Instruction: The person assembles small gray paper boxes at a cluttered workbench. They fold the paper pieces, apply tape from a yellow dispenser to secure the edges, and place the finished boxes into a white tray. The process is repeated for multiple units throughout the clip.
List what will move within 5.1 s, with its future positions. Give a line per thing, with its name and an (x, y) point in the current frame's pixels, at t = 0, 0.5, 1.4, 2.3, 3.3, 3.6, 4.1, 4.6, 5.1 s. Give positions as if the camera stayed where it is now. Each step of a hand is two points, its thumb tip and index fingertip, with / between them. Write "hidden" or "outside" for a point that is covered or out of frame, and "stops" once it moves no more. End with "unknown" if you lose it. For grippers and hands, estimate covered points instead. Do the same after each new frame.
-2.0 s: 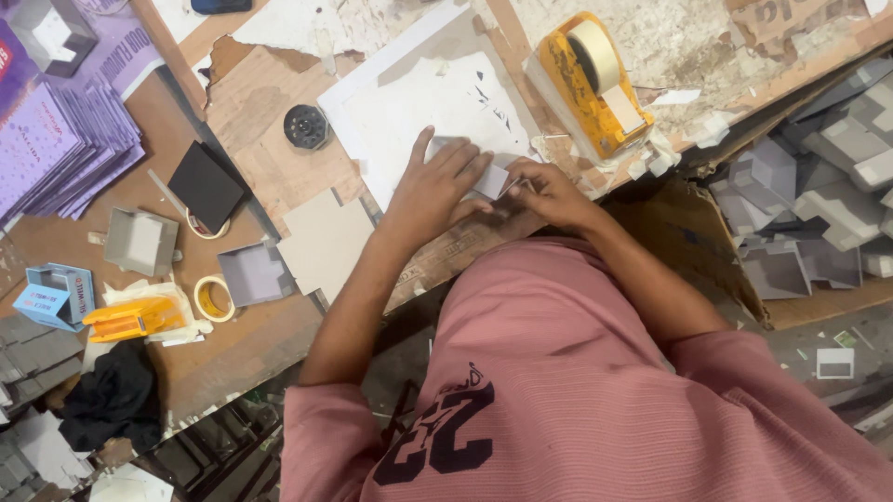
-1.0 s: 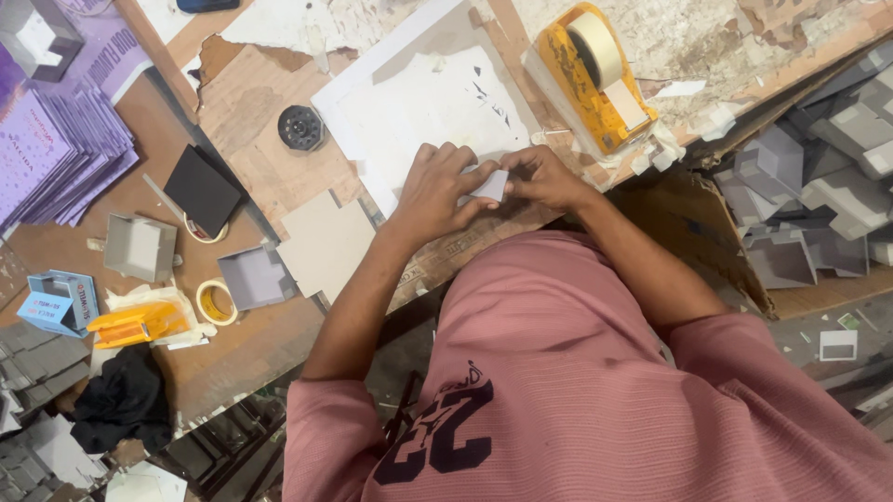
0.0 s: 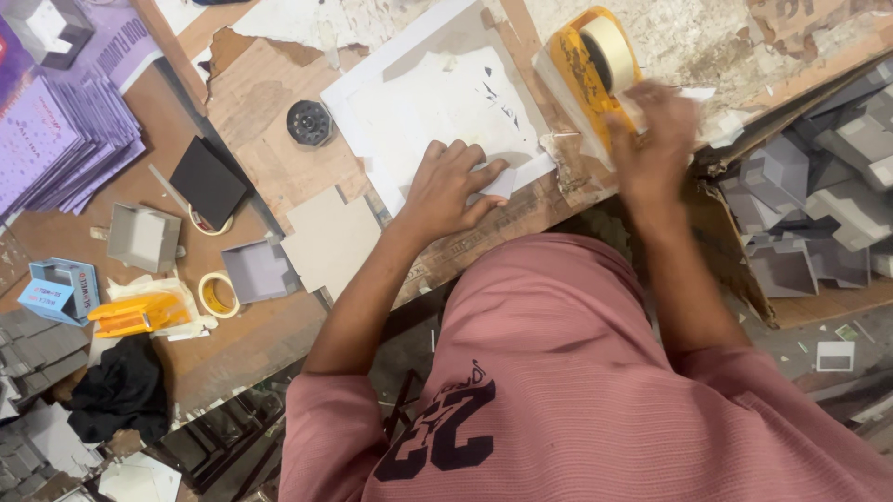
strip of masking tape: hidden (637, 98) (647, 128) (540, 165) (507, 151) (513, 148) (550, 152) (540, 161) (539, 160)
right hand: (603, 123)/(617, 106) (643, 105)/(650, 106) (659, 146)/(695, 149) (554, 190)/(551, 162) (514, 186)/(509, 175) (514, 185)/(512, 167) (552, 166)/(568, 125) (524, 184)/(533, 152) (530, 180)/(547, 142)

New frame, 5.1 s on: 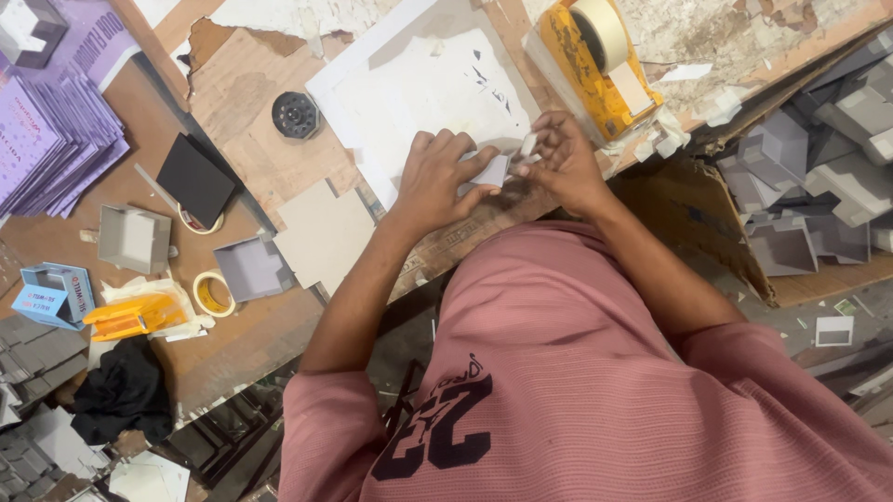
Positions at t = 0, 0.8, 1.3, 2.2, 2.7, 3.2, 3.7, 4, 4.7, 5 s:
small gray paper box: (479, 166) (478, 168) (477, 167) (481, 166) (478, 167) (477, 165) (462, 138) (449, 158) (469, 166) (477, 175)
strip of masking tape: (527, 145) (519, 136) (514, 133) (525, 149) (521, 154) (519, 159) (523, 182) hidden hidden hidden
left hand: (498, 192)/(494, 151) (501, 192)/(497, 151) (502, 193)/(495, 149) (501, 192)/(496, 151) (502, 193)/(496, 154) (503, 192)/(496, 152) (488, 193)/(487, 179) (489, 193)/(491, 177) (482, 135)/(478, 92) (481, 137)/(491, 135)
right hand: (519, 166)/(535, 125) (507, 165)/(519, 119) (506, 166)/(516, 112) (513, 172)/(518, 130) (504, 171)/(518, 143) (512, 176)/(525, 149) (520, 192)/(530, 168) (517, 176)/(532, 137) (499, 150)/(507, 138) (508, 146)/(511, 134)

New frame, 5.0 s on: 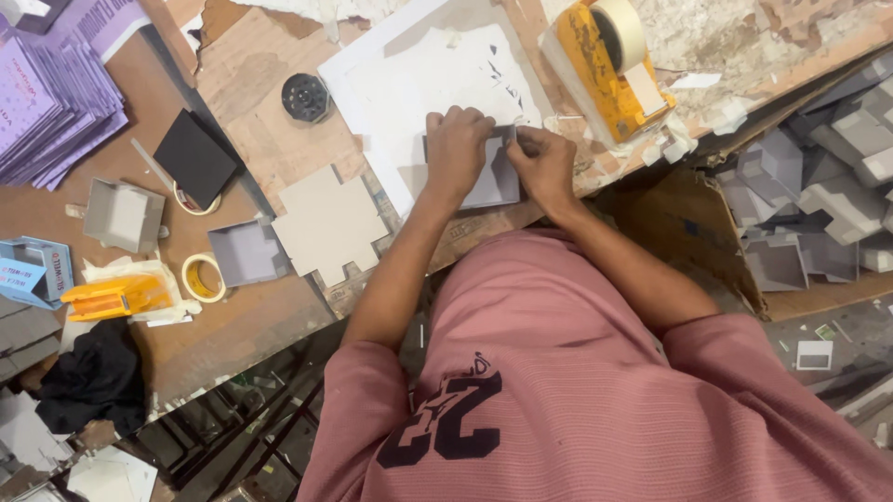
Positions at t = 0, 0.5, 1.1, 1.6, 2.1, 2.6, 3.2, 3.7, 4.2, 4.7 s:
small gray paper box: (477, 167) (477, 171) (480, 171) (481, 171) (488, 147) (492, 151) (495, 147) (504, 165) (500, 177) (487, 207)
left hand: (484, 129)/(493, 128) (479, 134)/(493, 125) (481, 136)/(491, 130) (485, 140)/(479, 120) (496, 176)/(493, 156) (490, 199)/(453, 143) (497, 172)/(491, 139) (512, 193)/(507, 163) (503, 171)/(501, 142) (474, 167)/(482, 150)
right hand: (509, 141)/(512, 129) (506, 144)/(510, 126) (502, 150)/(503, 130) (500, 144)/(491, 130) (524, 135)/(510, 102) (525, 122)/(520, 106) (524, 141)/(518, 116) (531, 161)/(521, 133) (521, 167)/(518, 154) (500, 188)/(497, 164)

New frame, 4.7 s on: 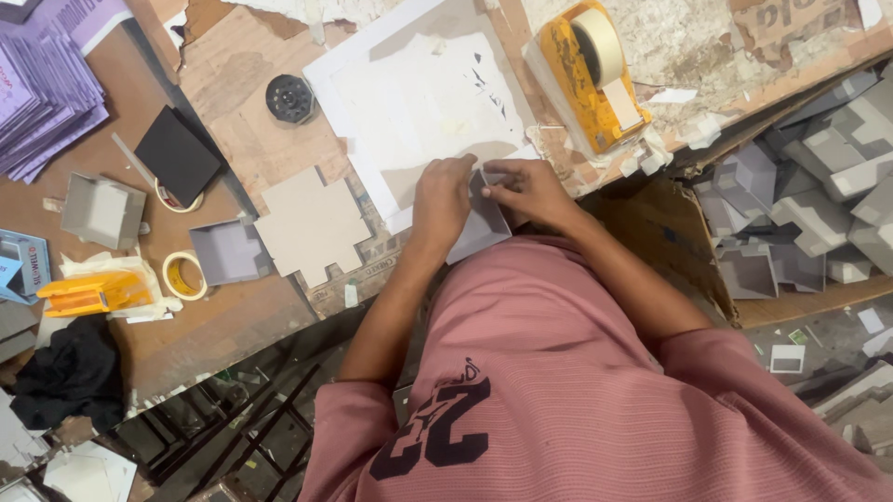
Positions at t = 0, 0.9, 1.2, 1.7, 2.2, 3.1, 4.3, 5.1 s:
small gray paper box: (477, 213) (468, 164) (468, 165) (468, 169) (468, 170) (465, 166) stops
strip of masking tape: hidden hidden hidden hidden hidden (631, 93) (660, 163) (487, 164)
left hand: (464, 174)/(472, 157) (481, 182)/(484, 161) (482, 183)/(483, 163) (485, 189)/(485, 167) (485, 187)/(486, 168) (487, 185)/(479, 149) (483, 189)/(469, 133) (484, 189)/(470, 131)
right hand: (491, 195)/(487, 171) (495, 178)/(487, 139) (494, 179)/(488, 140) (491, 185)/(486, 148) (491, 185)/(486, 147) (646, 106)/(647, 108) (669, 168)/(670, 169) (492, 167)/(493, 168)

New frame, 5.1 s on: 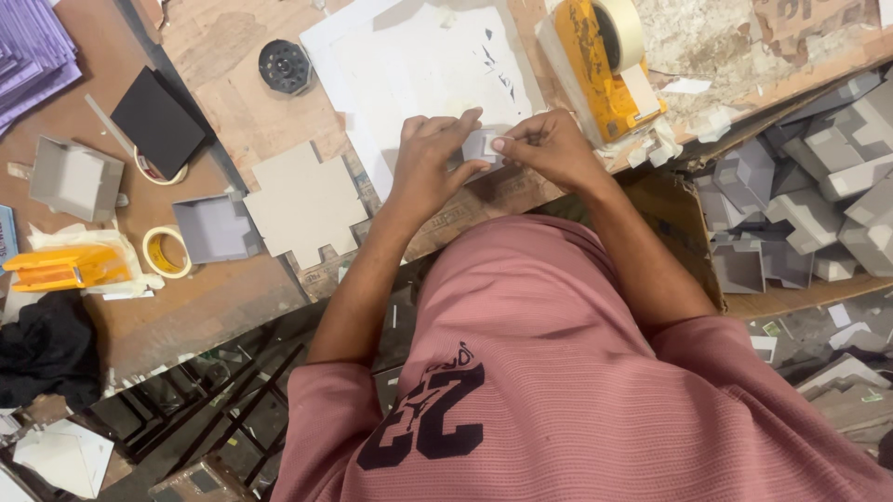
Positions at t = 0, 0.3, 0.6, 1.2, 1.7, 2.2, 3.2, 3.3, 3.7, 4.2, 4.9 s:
small gray paper box: (465, 149) (466, 149) (464, 149) (468, 149) (469, 149) (466, 142) (477, 146) (481, 130) (490, 136) (484, 148) (475, 150)
left hand: (489, 170)/(477, 108) (489, 170)/(478, 109) (489, 168)/(479, 107) (490, 168)/(482, 110) (491, 170)/(482, 112) (489, 166)/(479, 110) (506, 157)/(514, 119) (500, 175)/(518, 141) (504, 178)/(525, 135) (502, 168)/(497, 117) (494, 164)/(492, 121)
right hand: (498, 147)/(498, 148) (486, 148)/(502, 154) (500, 152)/(510, 154) (499, 144)/(498, 145) (497, 141)/(499, 146) (489, 141)/(497, 158) (505, 172)/(502, 165) (512, 166)/(510, 158) (520, 159)/(520, 154) (504, 143)/(495, 137) (496, 140)/(489, 135)

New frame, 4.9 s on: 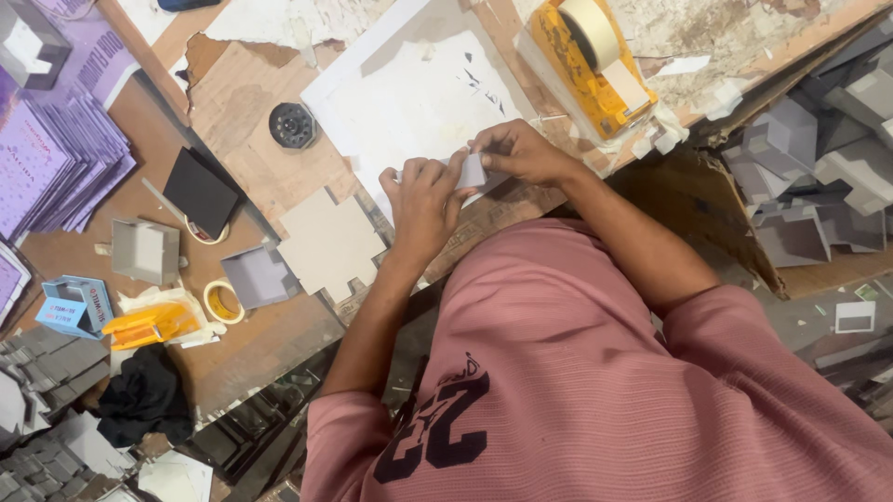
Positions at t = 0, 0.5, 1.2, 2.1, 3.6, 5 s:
strip of masking tape: hidden hidden hidden (633, 86) (495, 158) (482, 161)
right hand: (480, 162)/(475, 157) (482, 163)/(473, 157) (573, 90)/(583, 70) (652, 92)/(654, 86) (500, 157)/(500, 112) (476, 176)/(477, 157)

